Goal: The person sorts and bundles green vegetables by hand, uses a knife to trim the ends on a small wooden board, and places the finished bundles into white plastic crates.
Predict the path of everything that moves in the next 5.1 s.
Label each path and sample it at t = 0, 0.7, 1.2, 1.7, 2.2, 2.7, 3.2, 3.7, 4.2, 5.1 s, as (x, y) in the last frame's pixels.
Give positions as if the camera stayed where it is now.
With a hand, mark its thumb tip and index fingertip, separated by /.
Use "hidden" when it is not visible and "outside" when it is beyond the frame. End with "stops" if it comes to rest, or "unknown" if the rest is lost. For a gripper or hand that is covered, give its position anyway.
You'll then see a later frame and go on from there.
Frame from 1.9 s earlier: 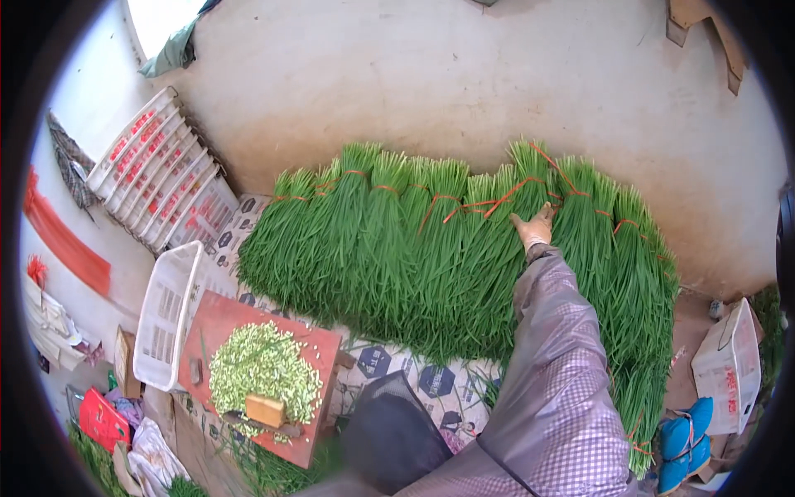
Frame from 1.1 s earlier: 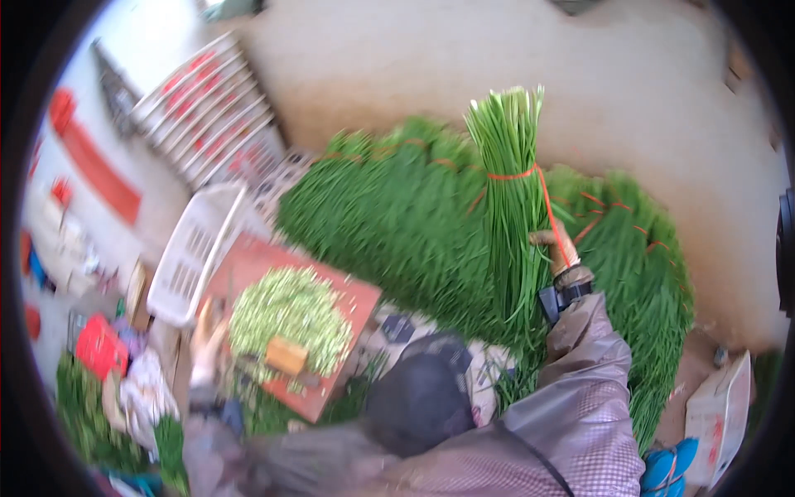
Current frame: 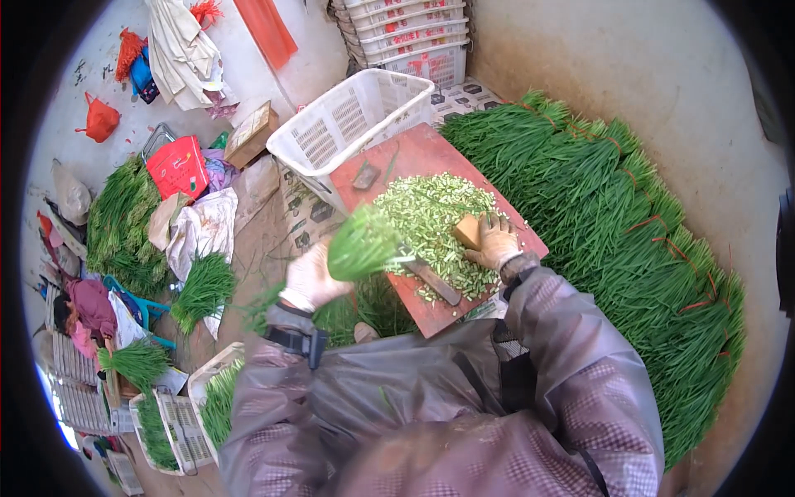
bundle of green chives tied with red string: (342, 258) (359, 279) (385, 276) (396, 272) (387, 269) (393, 268) (388, 268) (391, 272) (388, 268) (383, 270)
knife with dark blade: (425, 276) (417, 241) (429, 270) (438, 261) (426, 261) (427, 250) (420, 259) hidden hidden (418, 266)
left hand: (355, 276)/(352, 236) (376, 298)/(359, 255) (408, 296)/(385, 245) (421, 293)/(397, 243) (416, 281)/(401, 259) (415, 287)/(395, 247) (413, 285)/(395, 248) (415, 275)/(400, 252) (410, 274)/(396, 251) (405, 281)/(385, 248)
right hand: (470, 255)/(486, 211) (446, 289)/(450, 277) (451, 311)/(456, 299) (451, 305)/(462, 295) (439, 299)/(451, 294) (439, 289)/(450, 287) (433, 292)/(444, 289) (428, 282)/(431, 275) (423, 282)/(424, 280) (432, 295)/(436, 284)

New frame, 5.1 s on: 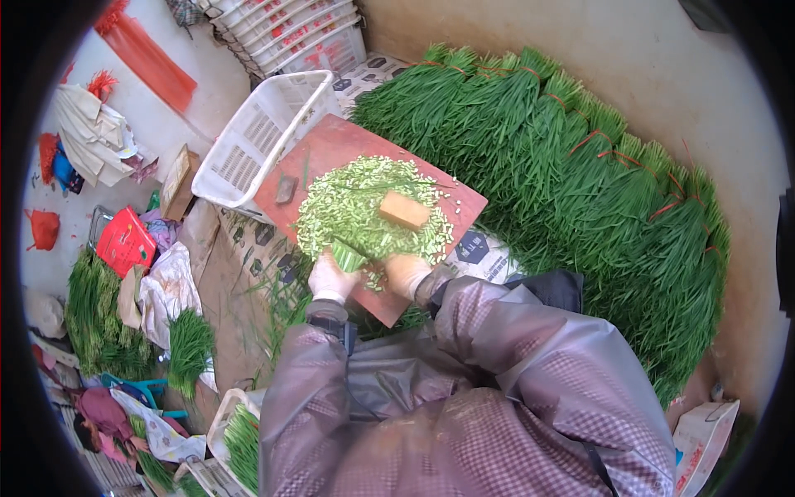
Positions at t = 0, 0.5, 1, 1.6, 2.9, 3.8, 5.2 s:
bundle of green chives tied with red string: (333, 271) (326, 280) (288, 269) (285, 380) (290, 402) (277, 412) (277, 414)
knife with dark blade: (364, 256) (357, 263) (346, 273) stops
tan wooden block brush: (404, 210) (404, 210) (387, 186) (273, 289) (235, 324) (404, 238) (404, 238)
left hand: (358, 274)/(329, 248) (333, 274)/(302, 218) (302, 282)/(280, 244) (282, 385)/(274, 354) (315, 397)/(283, 367) (296, 421)/(258, 392) (296, 421)/(263, 391)
right hand: (388, 280)/(389, 267) (318, 302)/(312, 256) (369, 230)/(367, 180) (283, 318)/(253, 301) (244, 341)/(238, 320) (271, 378)/(260, 366) (256, 412)/(249, 408)

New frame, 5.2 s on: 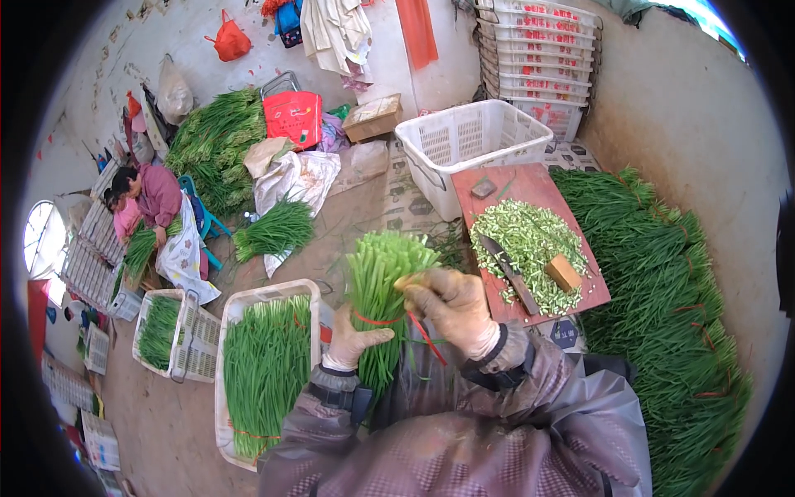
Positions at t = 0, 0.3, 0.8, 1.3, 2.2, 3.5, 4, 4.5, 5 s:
bundle of green chives tied with red string: (380, 318) (376, 315) (371, 320) (370, 321) (360, 321) (363, 328) (363, 328) (365, 331) (370, 331)
left hand: (395, 334)/(383, 295) (390, 336)/(375, 296) (386, 337)/(372, 298) (385, 339)/(369, 302) (371, 339)/(359, 310) (376, 346)/(362, 312) (378, 347)/(361, 312) stops
right hand: (408, 292)/(400, 286) (623, 180)/(601, 168) (419, 295)/(420, 286) (412, 287)/(411, 286) (613, 224)/(605, 212) (501, 236)/(476, 223) (395, 298)/(386, 271) (404, 281)/(398, 271) (499, 211)/(474, 212)

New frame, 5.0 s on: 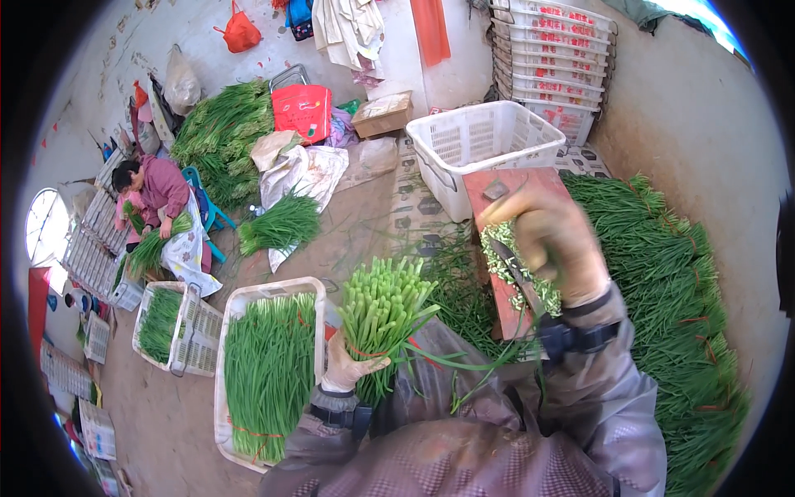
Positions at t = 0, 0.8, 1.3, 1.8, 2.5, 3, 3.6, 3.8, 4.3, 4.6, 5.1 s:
bundle of green chives tied with red string: (379, 335) (384, 335) (351, 329) (348, 328) (360, 327) (369, 322) (366, 325) (365, 325) (367, 323) (366, 323) (346, 317)
left hand: (389, 358)/(371, 315) (397, 362)/(378, 313) (359, 351)/(350, 315) (352, 348)/(347, 319) (374, 349)/(365, 313) (380, 343)/(372, 306) (378, 342)/(365, 304) (379, 345)/(367, 308) (380, 343)/(369, 307) (379, 343)/(368, 306) (352, 329)/(347, 300)
right hand: (525, 222)/(498, 221) (416, 286)/(415, 281) (580, 175)/(570, 176) (524, 371)/(524, 366) (491, 207)/(475, 212) (401, 323)/(403, 321) (383, 319)/(366, 297) (386, 317)/(382, 305) (382, 324)/(382, 311) (379, 306)/(384, 306) (556, 218)/(552, 212)

